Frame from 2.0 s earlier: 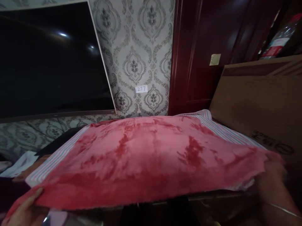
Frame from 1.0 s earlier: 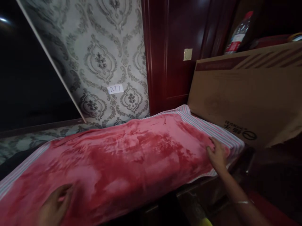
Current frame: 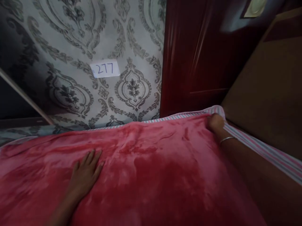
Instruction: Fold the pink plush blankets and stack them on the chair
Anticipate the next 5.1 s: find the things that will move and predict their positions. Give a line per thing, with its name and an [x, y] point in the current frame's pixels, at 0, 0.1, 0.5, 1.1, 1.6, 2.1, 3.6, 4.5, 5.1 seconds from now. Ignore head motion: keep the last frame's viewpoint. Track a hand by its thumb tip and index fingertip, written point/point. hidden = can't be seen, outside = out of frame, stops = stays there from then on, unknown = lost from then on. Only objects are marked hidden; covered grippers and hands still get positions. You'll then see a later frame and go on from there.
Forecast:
pink plush blanket: [132, 173] [135, 171] [139, 168] [137, 176] [143, 172] [142, 173] [120, 220] outside outside
left hand: [99, 164]/[99, 152] [100, 164]/[99, 152] [100, 165]/[99, 153] [121, 134]/[123, 129] [128, 121]/[127, 122] [130, 125]/[129, 123] outside unknown
right hand: [208, 117]/[210, 118] [210, 112]/[210, 112] [205, 116]/[208, 117] [209, 121]/[213, 122] [210, 116]/[212, 116] [209, 118]/[211, 119] [177, 204]/[167, 180] outside outside

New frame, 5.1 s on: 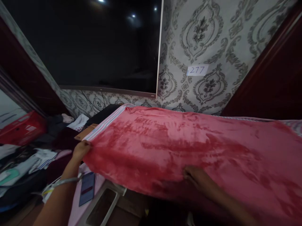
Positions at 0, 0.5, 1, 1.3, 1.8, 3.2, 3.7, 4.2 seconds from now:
pink plush blanket: [193, 151] [184, 143] [184, 135] [184, 133] [184, 134] [183, 134] [190, 138] [196, 144]
left hand: [90, 146]/[89, 146] [100, 135]/[96, 140] [128, 118]/[128, 119] [133, 110]/[133, 105] [132, 111]/[130, 109] [121, 113]/[120, 116] [111, 120]/[109, 122] [105, 128]/[104, 131]
right hand: [186, 174]/[187, 180] [170, 142]/[167, 143] [167, 133]/[165, 135] [168, 133]/[164, 135] [168, 133]/[165, 134] [168, 133]/[165, 135] [167, 133]/[165, 135] [167, 138]/[165, 137]

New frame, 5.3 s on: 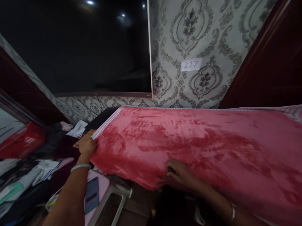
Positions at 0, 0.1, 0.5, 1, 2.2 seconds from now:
pink plush blanket: [193, 144] [193, 144] [176, 140] [178, 138] [189, 137]
left hand: [95, 140]/[92, 141] [99, 137]/[96, 136] [143, 126]/[141, 121] [148, 125]/[146, 124] [198, 163]/[202, 150]
right hand: [170, 173]/[169, 175] [168, 174]/[168, 176] [187, 155]/[184, 143] [196, 156]/[194, 143] outside

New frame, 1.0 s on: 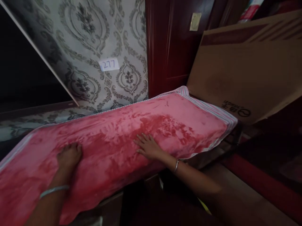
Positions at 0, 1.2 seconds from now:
pink plush blanket: [120, 141] [128, 136]
left hand: [82, 144]/[81, 143] [140, 155]/[140, 142]
right hand: [136, 151]/[133, 140] [207, 112]/[208, 113]

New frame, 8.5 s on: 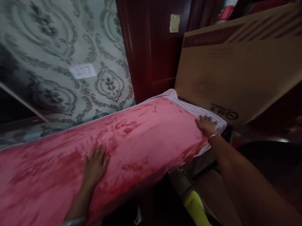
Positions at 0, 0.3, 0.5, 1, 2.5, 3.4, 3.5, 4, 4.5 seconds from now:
pink plush blanket: [106, 154] [105, 158] [104, 157] [107, 156] [114, 156] [115, 151] [115, 149] [116, 154] [119, 157]
left hand: [105, 157]/[104, 148] [104, 157]/[100, 148] [98, 158]/[95, 149] [99, 160]/[98, 151] [99, 144]/[98, 139] [97, 146]/[96, 140] [96, 146]/[95, 141] [98, 146]/[96, 141] [98, 145]/[97, 139]
right hand: [196, 118]/[199, 116] [147, 130]/[146, 124] [112, 154]/[106, 149] [181, 116]/[183, 113] [176, 108]/[178, 106] [145, 108]/[145, 105] [155, 104]/[156, 102] [161, 103]/[164, 102] [121, 132]/[119, 128]

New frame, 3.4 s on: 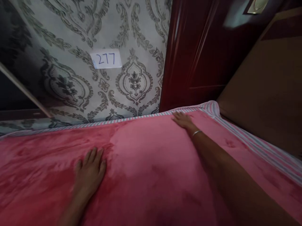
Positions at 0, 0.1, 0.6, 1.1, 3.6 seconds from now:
pink plush blanket: [123, 173] [123, 169] [124, 178] [126, 190] [105, 184]
left hand: [101, 160]/[102, 150] [101, 160]/[101, 150] [103, 162]/[103, 151] [102, 164]/[104, 152] [32, 162]/[38, 154]
right hand: [172, 119]/[172, 113] [187, 116]/[188, 112] [196, 117]/[199, 115] [136, 149]/[134, 140] unknown

